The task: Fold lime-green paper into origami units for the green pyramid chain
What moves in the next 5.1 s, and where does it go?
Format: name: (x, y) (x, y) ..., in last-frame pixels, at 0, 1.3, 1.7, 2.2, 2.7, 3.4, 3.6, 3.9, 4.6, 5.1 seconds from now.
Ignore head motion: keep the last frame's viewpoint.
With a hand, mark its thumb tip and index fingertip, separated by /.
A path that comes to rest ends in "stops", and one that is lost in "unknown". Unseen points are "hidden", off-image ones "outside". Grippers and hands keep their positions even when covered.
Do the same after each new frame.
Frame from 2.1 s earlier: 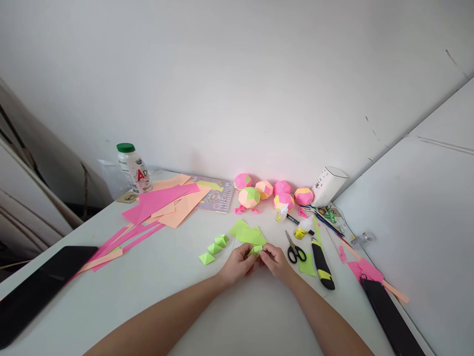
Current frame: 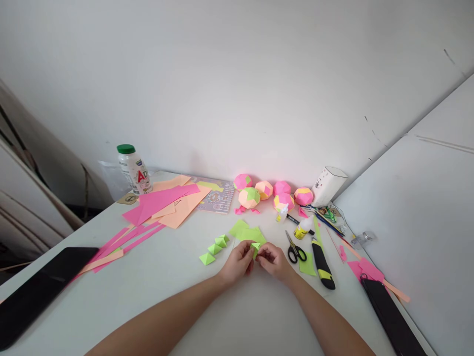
left hand: (256, 247)/(256, 247) (256, 249)/(260, 251) (256, 250)/(259, 252) (260, 253)/(262, 253) (260, 252)/(258, 258) (259, 258)/(253, 261) stops

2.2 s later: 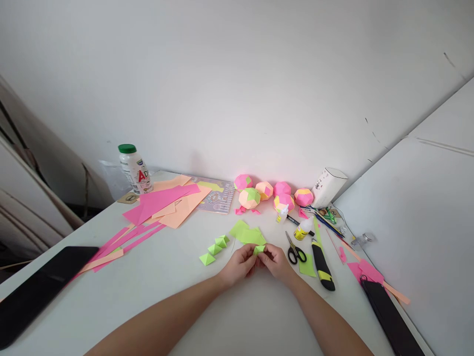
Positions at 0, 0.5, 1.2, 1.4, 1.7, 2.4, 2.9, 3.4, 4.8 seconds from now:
left hand: (260, 254)/(262, 254) (260, 253)/(258, 258) (259, 259)/(253, 262) (258, 260)/(253, 262) (258, 262)/(253, 263) (260, 260)/(255, 260) (257, 259)/(252, 260) (256, 258)/(252, 259) (257, 247)/(255, 256)
right hand: (259, 254)/(261, 259) (261, 253)/(262, 257) (260, 260)/(260, 260) (260, 260)/(259, 260) (261, 261)/(260, 262) (261, 262)/(260, 260) (262, 260)/(260, 260) (263, 260)/(261, 260) (260, 254)/(254, 251)

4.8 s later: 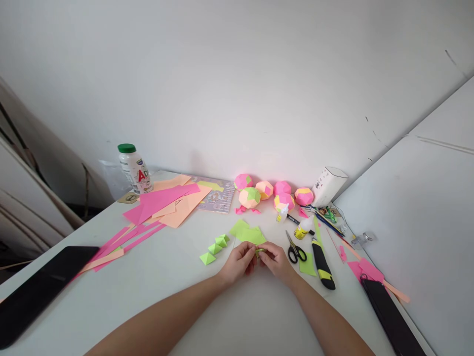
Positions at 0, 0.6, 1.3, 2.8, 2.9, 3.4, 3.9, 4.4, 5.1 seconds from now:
right hand: (260, 253)/(255, 250) (260, 252)/(261, 255) (259, 253)/(258, 259) (259, 253)/(260, 260) (259, 252)/(259, 258) stops

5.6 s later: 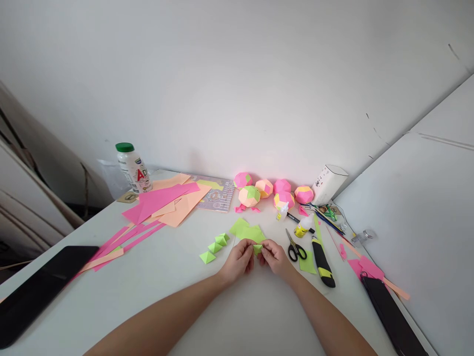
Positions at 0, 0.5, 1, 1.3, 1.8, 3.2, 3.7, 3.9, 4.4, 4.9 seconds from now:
small lime-green folded origami unit: (258, 247) (257, 247) (257, 249) (257, 249) (257, 249) (208, 254) (206, 259) (203, 264) stops
left hand: (254, 244)/(256, 248) (253, 244)/(252, 247) (261, 260)/(249, 262) (260, 262)/(249, 262) (260, 262)/(249, 262) (265, 291)/(269, 287) unknown
right hand: (261, 249)/(258, 251) (261, 248)/(262, 250) (261, 248)/(262, 250) (261, 249)/(262, 250) (261, 249)/(262, 251) (215, 258)/(215, 261) (214, 259)/(211, 263) (216, 257)/(211, 260) (257, 243)/(256, 234) (257, 246)/(254, 233)

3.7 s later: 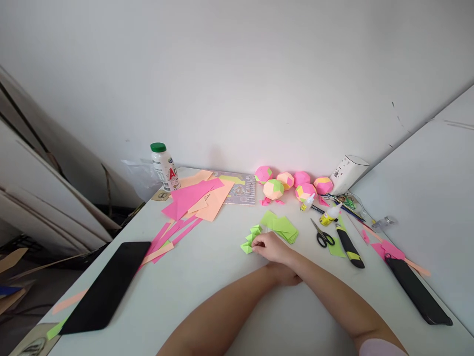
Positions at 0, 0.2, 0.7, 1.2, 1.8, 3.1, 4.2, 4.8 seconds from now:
lime-green paper square: (286, 229) (286, 229) (286, 229) (284, 228) (288, 230) (291, 231) (295, 246) (299, 249)
right hand: (254, 248)/(252, 252) (256, 246)/(251, 249) (287, 233)/(284, 225) (287, 235)/(283, 224) (292, 231)/(286, 233) (293, 232)/(286, 232) (298, 254)/(293, 254) (296, 249)/(296, 251)

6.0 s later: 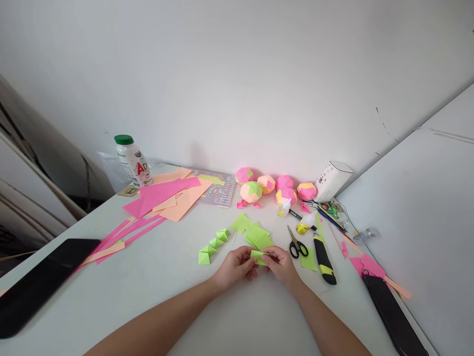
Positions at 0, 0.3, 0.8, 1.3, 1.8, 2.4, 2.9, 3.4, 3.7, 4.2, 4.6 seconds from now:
left hand: (259, 257)/(260, 255) (258, 258)/(259, 258) (259, 258)/(259, 258) (259, 260)/(260, 259) (259, 260)/(258, 261) (261, 264)/(262, 263) (256, 255)/(254, 255) (261, 264)/(256, 267) (258, 268)/(255, 270) (257, 260)/(251, 264) (254, 249)/(252, 256)
right hand: (263, 256)/(260, 254) (263, 256)/(260, 255) (263, 257)/(260, 254) (262, 257)/(261, 255) (261, 263)/(260, 248) (262, 268)/(258, 250) (266, 259)/(265, 248) (262, 262)/(261, 249) (262, 264)/(261, 250) (266, 258)/(266, 246) (263, 258)/(262, 253)

